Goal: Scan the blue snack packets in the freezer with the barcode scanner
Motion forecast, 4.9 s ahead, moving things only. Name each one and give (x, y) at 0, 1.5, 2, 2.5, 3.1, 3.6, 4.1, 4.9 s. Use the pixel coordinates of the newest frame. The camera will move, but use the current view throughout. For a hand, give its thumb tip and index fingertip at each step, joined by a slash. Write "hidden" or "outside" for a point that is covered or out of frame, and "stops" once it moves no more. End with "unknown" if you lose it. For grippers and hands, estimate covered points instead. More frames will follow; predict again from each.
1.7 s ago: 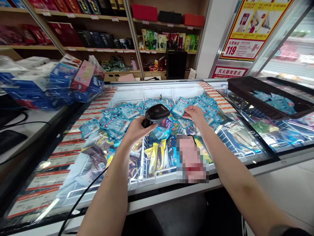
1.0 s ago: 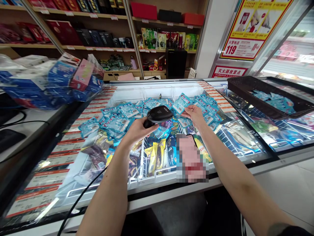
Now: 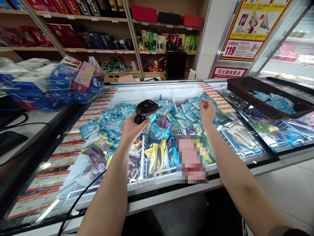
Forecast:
black barcode scanner: (146, 109) (144, 109) (154, 113) (159, 117) (160, 117) (159, 116) (155, 111) (147, 104)
blue snack packet: hidden (168, 115) (182, 108) (181, 108) (181, 108) (191, 104) (200, 104) hidden
left hand: (150, 120)/(146, 122) (149, 120)/(145, 121) (156, 124)/(152, 125) (161, 128)/(155, 128) stops
right hand: (199, 102)/(199, 101) (167, 115)/(171, 115) (184, 109)/(188, 110) (184, 109)/(188, 109) (184, 109)/(187, 109) (195, 103)/(199, 100) (206, 104)/(210, 102) (179, 110)/(178, 103)

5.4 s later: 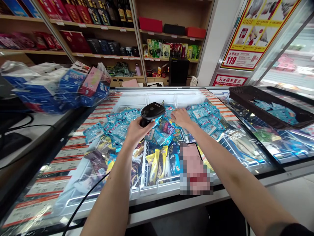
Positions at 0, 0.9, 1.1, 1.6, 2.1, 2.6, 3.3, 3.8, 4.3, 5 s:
black barcode scanner: (152, 111) (156, 115) (157, 115) (163, 120) (164, 121) (161, 118) (149, 112) (133, 110) (133, 110) (143, 113)
blue snack packet: (169, 113) (174, 111) (180, 109) (183, 112) (182, 112) (187, 109) (202, 110) hidden hidden hidden
blue snack packet: hidden hidden hidden hidden hidden hidden hidden (156, 113) (162, 114) (171, 115)
left hand: (156, 123)/(151, 125) (159, 126)/(154, 128) (159, 126)/(155, 129) (165, 132)/(160, 130) (166, 132)/(160, 132) (164, 130)/(159, 130) (153, 124)/(149, 124) (140, 120)/(137, 121) (140, 120)/(138, 122) (148, 122)/(144, 124)
right hand: (172, 116)/(171, 116) (173, 114)/(178, 113) (180, 109)/(185, 113) (185, 113)/(188, 113) (184, 114)/(187, 115) (189, 111)/(192, 108) (207, 112)/(213, 106) (172, 117)/(168, 111) unknown

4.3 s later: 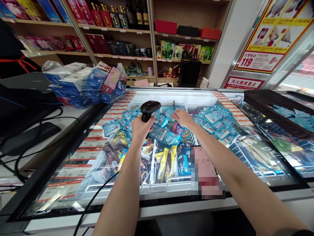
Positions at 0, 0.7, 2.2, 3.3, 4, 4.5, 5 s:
black barcode scanner: (149, 108) (158, 111) (174, 120) (164, 114) (149, 109) (150, 110) (155, 110)
blue snack packet: (175, 113) (183, 115) (192, 112) (199, 113) hidden hidden hidden
blue snack packet: hidden hidden hidden hidden (167, 111) (169, 114) (181, 114)
left hand: (155, 118)/(152, 120) (163, 120)/(158, 122) (175, 131)/(169, 133) (168, 124)/(163, 125) (156, 118)/(152, 121) (157, 118)/(152, 122) (161, 120)/(157, 122)

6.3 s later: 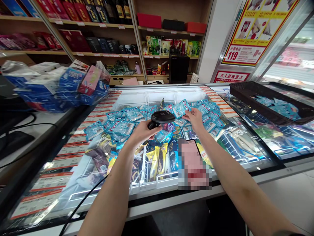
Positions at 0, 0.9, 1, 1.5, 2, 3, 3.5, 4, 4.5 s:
black barcode scanner: (161, 118) (153, 112) (152, 112) (136, 109) (124, 109) (141, 111) (152, 116) (157, 119) (158, 120)
blue snack packet: (181, 108) (184, 118) (183, 119) (179, 120) hidden hidden hidden hidden hidden
blue snack packet: hidden hidden hidden hidden (156, 122) (178, 114) (182, 111) (182, 111) hidden
left hand: (164, 128)/(158, 130) (158, 123)/(153, 125) (157, 122)/(152, 123) (143, 120)/(139, 122) (132, 119)/(130, 120) (146, 123)/(143, 124) (154, 127)/(149, 129) (159, 131)/(154, 130) (160, 131)/(155, 131)
right hand: (185, 110)/(189, 111) (195, 107)/(196, 105) (195, 107)/(195, 106) (184, 113)/(182, 112) (154, 128)/(156, 127) (176, 113)/(181, 114) (185, 111)/(188, 111) (186, 110)/(189, 110) unknown

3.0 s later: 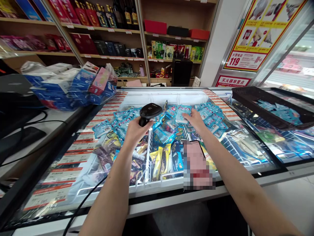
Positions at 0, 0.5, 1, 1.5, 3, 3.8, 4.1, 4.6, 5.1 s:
black barcode scanner: (150, 111) (159, 116) (164, 119) (165, 120) (142, 111) (128, 110) (130, 111) (136, 112) (137, 112)
left hand: (154, 122)/(150, 124) (161, 127)/(156, 128) (166, 130)/(161, 130) (167, 130)/(161, 131) (149, 120)/(144, 123) (137, 118)/(133, 122) (139, 119)/(135, 123) (142, 120)/(138, 124) (143, 121)/(139, 124)
right hand: (182, 114)/(187, 115) (190, 113)/(193, 113) (191, 112)/(194, 112) unknown

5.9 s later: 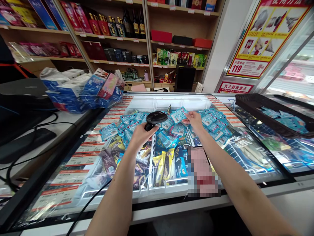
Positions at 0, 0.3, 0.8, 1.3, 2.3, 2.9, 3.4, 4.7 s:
black barcode scanner: (156, 118) (162, 121) (165, 123) (157, 119) (154, 118) (160, 120) (165, 123) (159, 118)
blue snack packet: (179, 115) (182, 115) (183, 115) (189, 116) hidden hidden hidden hidden
blue snack packet: hidden hidden hidden hidden (172, 120) (184, 117) stops
left hand: (160, 127)/(154, 131) (165, 132)/(160, 134) (166, 134)/(161, 135) (162, 127)/(155, 130) (159, 126)/(153, 131) (164, 128)/(157, 133) (167, 132)/(161, 135) (163, 127)/(157, 131)
right hand: (184, 113)/(186, 114) (187, 114)/(190, 115) (189, 115)/(191, 115) (196, 117)/(198, 113) (173, 119)/(176, 115) (190, 116)/(192, 117) (190, 117)/(192, 118) (191, 116)/(193, 115)

